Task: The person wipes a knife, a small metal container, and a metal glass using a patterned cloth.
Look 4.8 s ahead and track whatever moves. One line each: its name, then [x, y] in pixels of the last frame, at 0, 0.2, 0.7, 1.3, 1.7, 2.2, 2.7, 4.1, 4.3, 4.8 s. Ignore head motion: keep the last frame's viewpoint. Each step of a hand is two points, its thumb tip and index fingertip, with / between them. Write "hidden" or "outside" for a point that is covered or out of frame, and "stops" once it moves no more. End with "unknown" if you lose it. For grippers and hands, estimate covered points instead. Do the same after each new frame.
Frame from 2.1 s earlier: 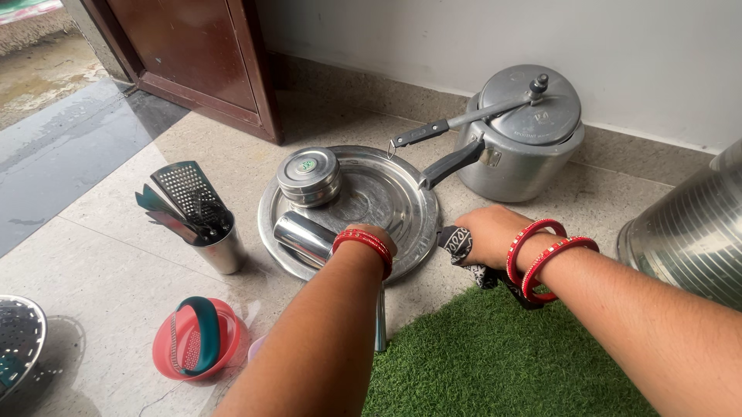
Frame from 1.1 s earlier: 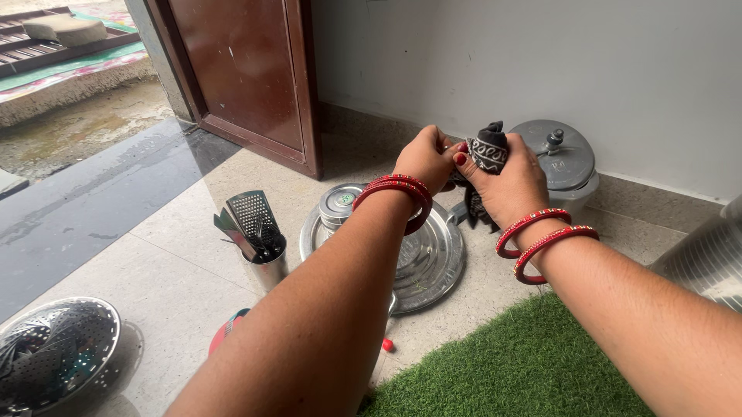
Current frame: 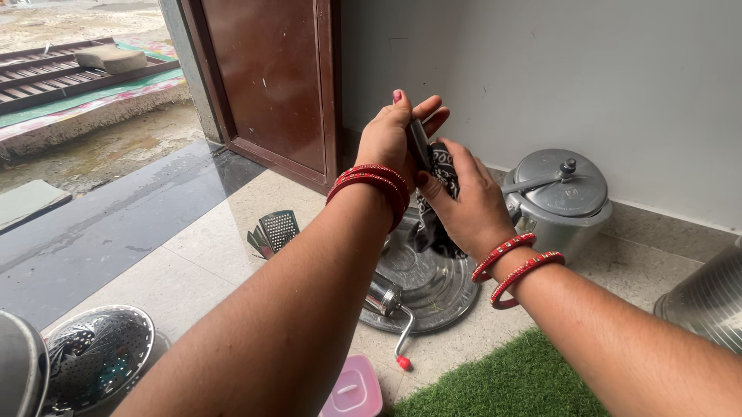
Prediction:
black and white patterned cloth: [437, 203] [437, 224] [446, 193] [461, 196] [452, 221] [499, 116] [535, 125] [508, 217] [510, 212] [469, 210]
steel-handled peeler knife: [420, 145] [407, 148] [391, 141] [414, 134] [442, 174] [484, 233] [513, 214] [494, 171] [485, 176] [455, 151]
left hand: [394, 93]/[413, 100] [365, 72]/[392, 102] [406, 134]/[397, 155] [420, 119]/[436, 138] [425, 105]/[461, 136] [488, 123]/[515, 147] [528, 181]/[531, 159] [505, 176]/[480, 182] [492, 192]/[480, 170] [457, 154]/[452, 151]
right hand: [414, 172]/[442, 134] [413, 194]/[420, 171] [434, 201]/[453, 188] [467, 158]/[497, 152] [441, 134]/[441, 120] [506, 116]/[510, 120] [547, 123]/[545, 137] [507, 126]/[505, 171] [544, 124]/[527, 163] [483, 138]/[467, 142]

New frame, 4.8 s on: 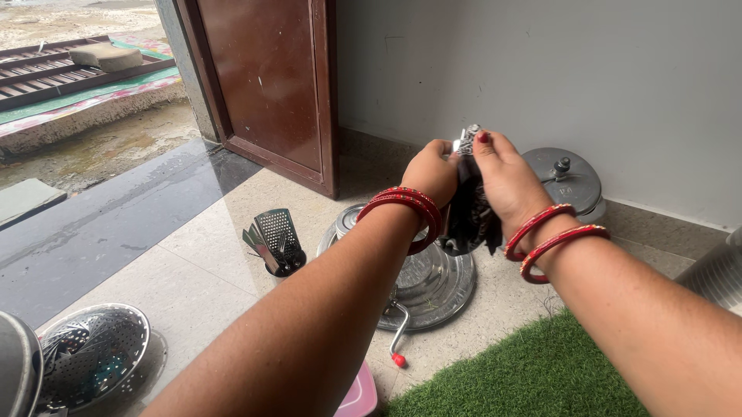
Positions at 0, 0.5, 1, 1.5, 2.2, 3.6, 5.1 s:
black and white patterned cloth: [468, 208] [429, 219] [453, 227] [401, 223] [346, 235] [320, 271] [311, 279]
steel-handled peeler knife: [454, 149] [403, 129] [409, 163] [359, 173] [300, 245] [286, 251] [286, 251]
left hand: [456, 153]/[452, 150] [399, 121]/[414, 128] [410, 124]/[413, 119] [364, 126]/[357, 116] [290, 218]/[296, 205] [251, 238]/[246, 231] [277, 249]/[278, 250]
right hand: [481, 137]/[466, 141] [425, 183]/[418, 149] [445, 201]/[438, 170] [396, 207]/[384, 176] [348, 236]/[336, 216] [308, 264]/[297, 245] [315, 279]/[308, 247]

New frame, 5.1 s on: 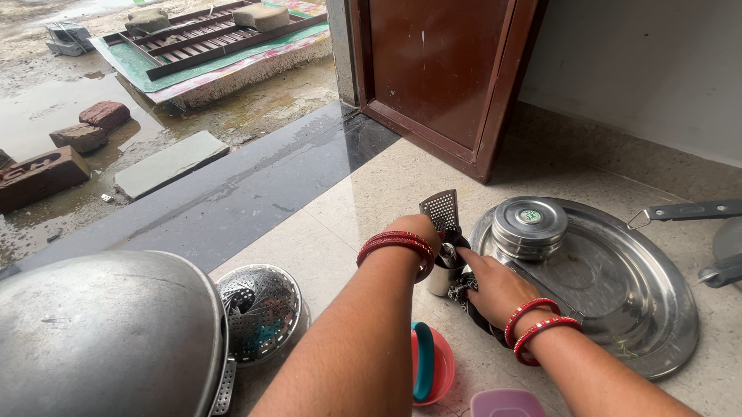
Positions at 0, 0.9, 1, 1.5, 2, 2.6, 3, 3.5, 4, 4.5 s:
black and white patterned cloth: [465, 292] [546, 299] [555, 305] [622, 339] [666, 370] outside outside outside outside outside
steel press cylinder: [526, 307] [526, 307] [525, 303] [520, 278] [567, 298] [630, 248] [660, 263] [685, 311] [666, 268] [611, 324]
press lid and crank with red knob: [595, 373] [595, 373] [595, 373] [595, 373] [633, 315] outside outside outside outside outside
left hand: [425, 247]/[423, 246] [532, 261]/[540, 240] [531, 273]/[549, 247] [555, 339]/[569, 296] [577, 336]/[604, 285] [677, 290]/[707, 268] [683, 324]/[725, 264] outside/[720, 289] [697, 336]/outside [680, 372]/[624, 304]
right hand: [471, 294]/[463, 251] [541, 329]/[554, 280] [547, 324]/[561, 283] [616, 342]/[604, 309] [634, 343]/[635, 307] [673, 326]/[659, 262] [728, 358]/outside outside outside/[728, 294] [726, 363]/[720, 294]

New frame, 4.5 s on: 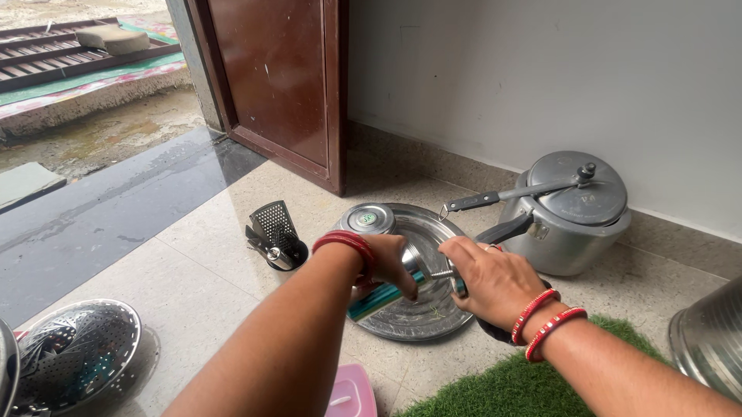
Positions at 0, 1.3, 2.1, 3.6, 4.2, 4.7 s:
black and white patterned cloth: [496, 329] [495, 350] [503, 349] [471, 104] [533, 69] [506, 86]
steel press cylinder: [386, 284] [385, 260] [382, 234] [435, 151] [498, 133] [491, 160]
press lid and crank with red knob: [453, 276] [479, 291] [481, 282] [502, 306] stops
left hand: [414, 305]/[399, 269] [404, 291]/[415, 283] [402, 281]/[422, 254] [439, 101]/[415, 117] [460, 28]/[498, 74] [477, 81]/[447, 132]
right hand: [453, 295]/[444, 249] [478, 313]/[494, 277] [479, 314]/[492, 289] [464, 131]/[488, 78] [564, 74]/[506, 86] [523, 98]/[522, 89]

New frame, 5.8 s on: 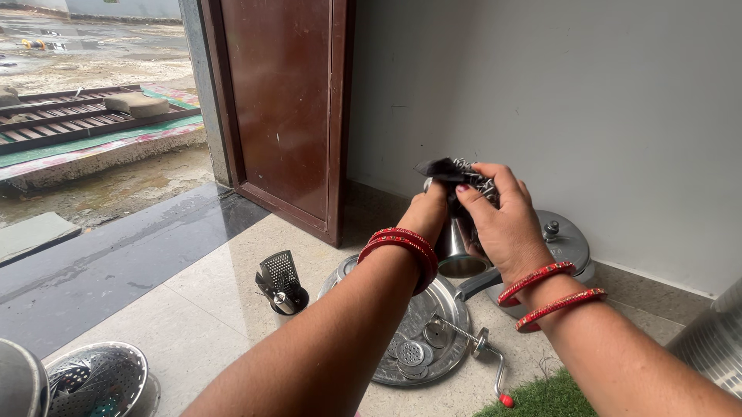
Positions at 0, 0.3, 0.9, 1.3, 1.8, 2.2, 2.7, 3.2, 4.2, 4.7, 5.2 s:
black and white patterned cloth: [458, 180] [495, 181] [459, 219] [453, 220] [450, 208] [426, 220] [452, 252] [450, 264] [451, 262] [446, 248] [451, 268]
steel press cylinder: [456, 237] [464, 221] [401, 201] [402, 212] [401, 218] [376, 205] [417, 214] [415, 215] [416, 220] [405, 220] [405, 218]
left hand: [440, 165]/[457, 201] [476, 170]/[482, 191] [379, 170]/[359, 206] [390, 185]/[348, 213] [399, 192]/[360, 221] [386, 185]/[344, 212] [425, 203]/[375, 200] [430, 193]/[374, 196] [427, 199]/[374, 214] [422, 207]/[362, 223] [423, 204]/[358, 214]
right hand: [464, 187]/[471, 173] [505, 162]/[498, 162] [470, 192]/[460, 191] [458, 205]/[457, 207] [453, 217]/[478, 199] [427, 276]/[434, 226] [434, 268]/[442, 264] [434, 269]/[439, 261] [435, 270]/[439, 271] [452, 282]/[458, 276] [448, 270]/[435, 259]

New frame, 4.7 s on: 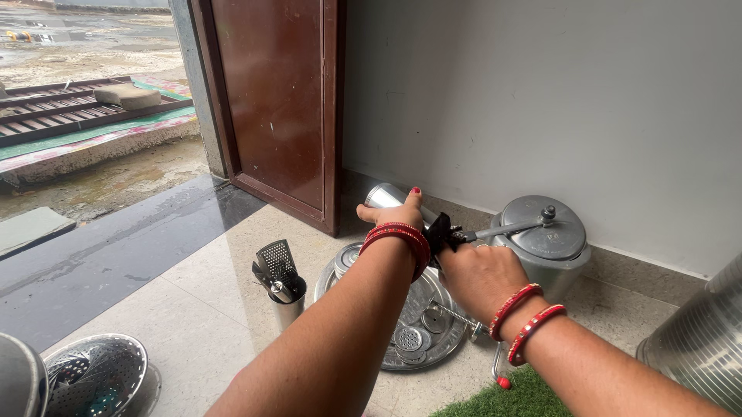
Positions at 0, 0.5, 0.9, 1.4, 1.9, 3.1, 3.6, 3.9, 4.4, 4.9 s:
black and white patterned cloth: [441, 234] [446, 254] [469, 236] [476, 207] [501, 201] [485, 243] [469, 251] [454, 239] [431, 234] [452, 250]
steel press cylinder: [400, 207] [400, 206] [390, 214] [446, 224] [442, 235] [437, 245] [437, 242] [420, 228] [400, 223] [429, 239]
left hand: [417, 194]/[357, 211] [417, 191]/[353, 202] [399, 191]/[349, 190] [455, 190]/[423, 191] [461, 264]/[446, 214] [427, 282]/[456, 220] [423, 280]/[444, 229] [414, 269]/[427, 214] [396, 266]/[411, 207] [426, 274]/[449, 218]
right hand: [447, 267]/[453, 262] [443, 256]/[430, 245] [482, 236]/[472, 228] [472, 190]/[488, 187] [505, 178]/[504, 179] [476, 243]/[467, 218] [458, 253]/[468, 225] [437, 252]/[443, 196] [426, 270]/[426, 209] [434, 272]/[433, 256]

